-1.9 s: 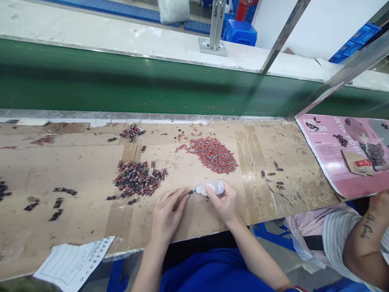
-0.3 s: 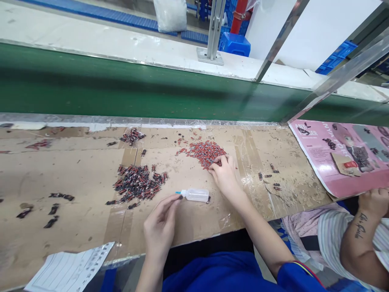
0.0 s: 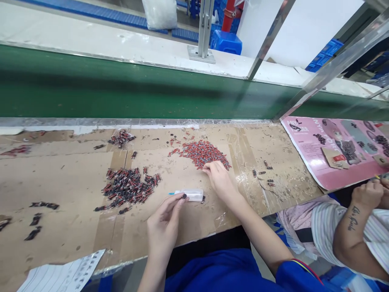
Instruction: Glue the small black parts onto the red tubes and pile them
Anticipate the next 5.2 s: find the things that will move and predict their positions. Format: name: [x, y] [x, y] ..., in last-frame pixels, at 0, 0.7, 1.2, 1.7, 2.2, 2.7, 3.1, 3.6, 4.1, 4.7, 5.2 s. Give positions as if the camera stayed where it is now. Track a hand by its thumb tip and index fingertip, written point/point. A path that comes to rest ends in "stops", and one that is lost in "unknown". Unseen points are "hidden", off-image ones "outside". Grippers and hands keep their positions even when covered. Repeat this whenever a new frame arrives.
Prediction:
clear glue bottle with blue tip: [191, 195] [191, 195] [191, 195] [191, 195] [191, 195] [191, 195] [191, 195] [199, 181] [221, 184] [217, 185] [217, 186]
small black part: [184, 196] [199, 198] [202, 198] [205, 197] [207, 197] [237, 180] [264, 171] [264, 171] hidden hidden hidden
small black part: [204, 198] [204, 198] [204, 198] [204, 198] [204, 198] [204, 198] [204, 198] [198, 196] [192, 195] stops
small red tube: [201, 170] [202, 196] [204, 197] [207, 196] [211, 195] [240, 180] [265, 172] [265, 172] hidden hidden hidden
left hand: [184, 199]/[184, 195] [196, 201]/[197, 198] [202, 199]/[202, 198] [207, 199]/[205, 197] [209, 199]/[207, 196] [217, 200]/[210, 186] [200, 208]/[198, 204] [201, 202]/[202, 198] [191, 198]/[191, 191] [191, 198]/[190, 193] [190, 198]/[189, 194]
right hand: [203, 170]/[200, 172] [207, 200]/[198, 200] [208, 201]/[200, 202] [211, 200]/[202, 201] [210, 198]/[208, 192] [242, 182]/[239, 179] [205, 194]/[204, 182] [195, 187]/[196, 180] [216, 185]/[216, 187] [212, 186]/[214, 191] [212, 187]/[213, 191]

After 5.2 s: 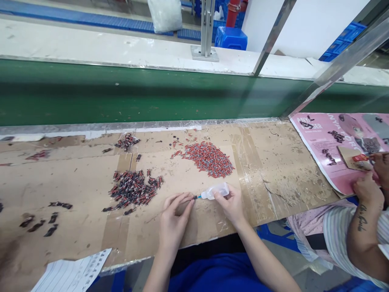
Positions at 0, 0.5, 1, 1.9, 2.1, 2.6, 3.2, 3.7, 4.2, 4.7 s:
clear glue bottle with blue tip: [215, 191] [223, 194] [208, 196] stops
small black part: [194, 197] [192, 198] [186, 200] [196, 202] [197, 204] [201, 210] [206, 210] [204, 208] [205, 200] hidden
small red tube: hidden hidden hidden [200, 201] [201, 203] [204, 211] [209, 209] [209, 207] [206, 201] hidden
left hand: [192, 201]/[190, 197] [189, 200]/[189, 197] [185, 203]/[183, 196] [196, 205]/[197, 202] [197, 206]/[198, 204] [205, 212]/[204, 206] [208, 210]/[203, 202] [208, 210]/[200, 202] [206, 205]/[200, 196] [71, 195]/[43, 199]
right hand: [213, 190]/[215, 194] [218, 193]/[219, 189] [220, 172]/[219, 172] [204, 198]/[198, 205] [203, 201]/[200, 206] [205, 205]/[204, 213] [211, 207]/[205, 205] [210, 209]/[207, 208] [208, 202]/[205, 203] [254, 174]/[256, 164]

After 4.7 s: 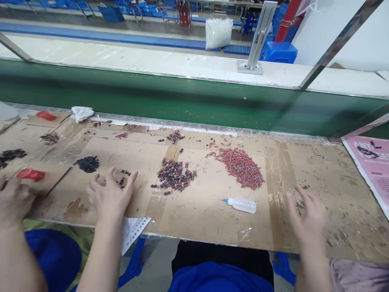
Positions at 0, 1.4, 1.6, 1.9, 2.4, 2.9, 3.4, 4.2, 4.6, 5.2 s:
clear glue bottle with blue tip: [243, 204] [263, 218] [276, 215] [292, 220] [290, 218] [290, 217] [269, 213] [259, 210] [259, 211] [288, 209]
bunch of small black parts: [123, 178] hidden hidden [218, 197] stops
right hand: [288, 195]/[292, 186] [243, 220]/[244, 206] [259, 212]/[257, 204] [272, 214]/[271, 208] [278, 213]/[272, 206] [280, 211]/[274, 207] [258, 208]/[254, 210] [251, 204]/[248, 212] [250, 205]/[248, 211] [278, 205]/[277, 204]

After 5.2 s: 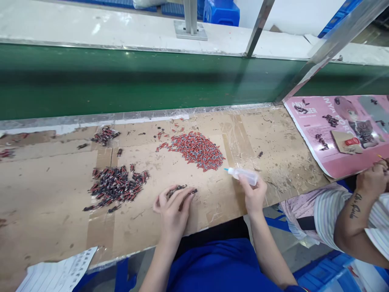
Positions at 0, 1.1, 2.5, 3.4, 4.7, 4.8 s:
clear glue bottle with blue tip: [244, 175] [243, 173] [243, 173] [243, 173] [241, 181] [237, 181]
small black part: [194, 191] [190, 192] [197, 197] [204, 191] [260, 161] [260, 161]
small red tube: hidden [199, 188] [199, 197] [206, 191] hidden hidden
left hand: [190, 192]/[192, 189] [186, 195]/[192, 190] [197, 200]/[199, 196] [202, 195]/[204, 191] [191, 189]/[193, 188] [190, 190]/[193, 187]
right hand: [238, 174]/[239, 173] [204, 183]/[199, 188] [203, 201]/[198, 204] [205, 194]/[201, 192] [236, 181]/[238, 177] [233, 179]/[232, 177]

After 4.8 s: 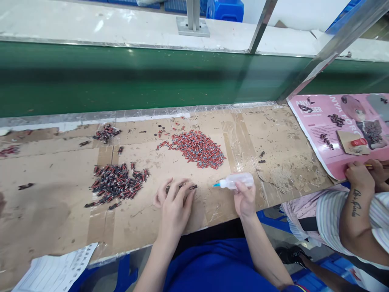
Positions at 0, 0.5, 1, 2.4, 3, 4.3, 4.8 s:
clear glue bottle with blue tip: [237, 181] [217, 181] [216, 181] [240, 172] [242, 179] stops
small black part: [193, 187] [194, 185] [195, 185] [193, 186] [189, 186] [195, 189] [170, 183]
small red tube: hidden hidden hidden hidden hidden [198, 187] [204, 212]
left hand: [190, 189]/[193, 185] [189, 187]/[193, 185] [190, 187]/[193, 186] [188, 187]/[195, 186] [186, 190]/[191, 186] [194, 192]/[196, 188] [169, 187]/[169, 183]
right hand: [234, 179]/[232, 177] [214, 177]/[213, 181] [214, 176]/[212, 180] [237, 170]/[243, 165] [214, 166]/[209, 166] [202, 181]/[198, 188] [201, 208]/[203, 202]

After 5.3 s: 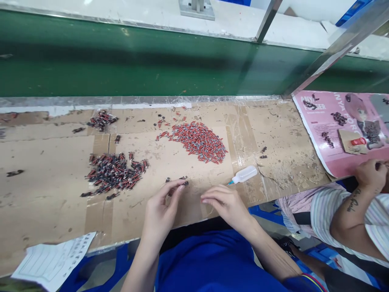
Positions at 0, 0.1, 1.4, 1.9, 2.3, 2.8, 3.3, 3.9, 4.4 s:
clear glue bottle with blue tip: [244, 174] [244, 174] [244, 174] [244, 174] [244, 174] [245, 173] [234, 176] [215, 176] [208, 177]
small black part: [185, 183] [189, 185] [194, 187] [195, 187] [243, 160] [262, 153] stops
small black part: [184, 178] [184, 178] [184, 178] [184, 178] [184, 178] [182, 181] [181, 185] [186, 183] [187, 183]
small red tube: [202, 200] [200, 191] [196, 187] [197, 187] [244, 160] hidden hidden hidden hidden
left hand: [183, 186]/[185, 183] [186, 188]/[190, 185] [192, 193]/[194, 188] [195, 189]/[197, 186] [189, 183]/[189, 170] [181, 180]/[190, 178] [178, 183]/[186, 179] [183, 185]/[187, 182] [184, 184]/[186, 182]
right hand: [203, 199]/[197, 202] [203, 192]/[194, 193] [197, 189]/[190, 187] [199, 189]/[192, 187] [245, 164]/[241, 161] [241, 177]/[240, 169] [231, 175]/[230, 172] [211, 173]/[213, 176] [205, 176]/[210, 181]

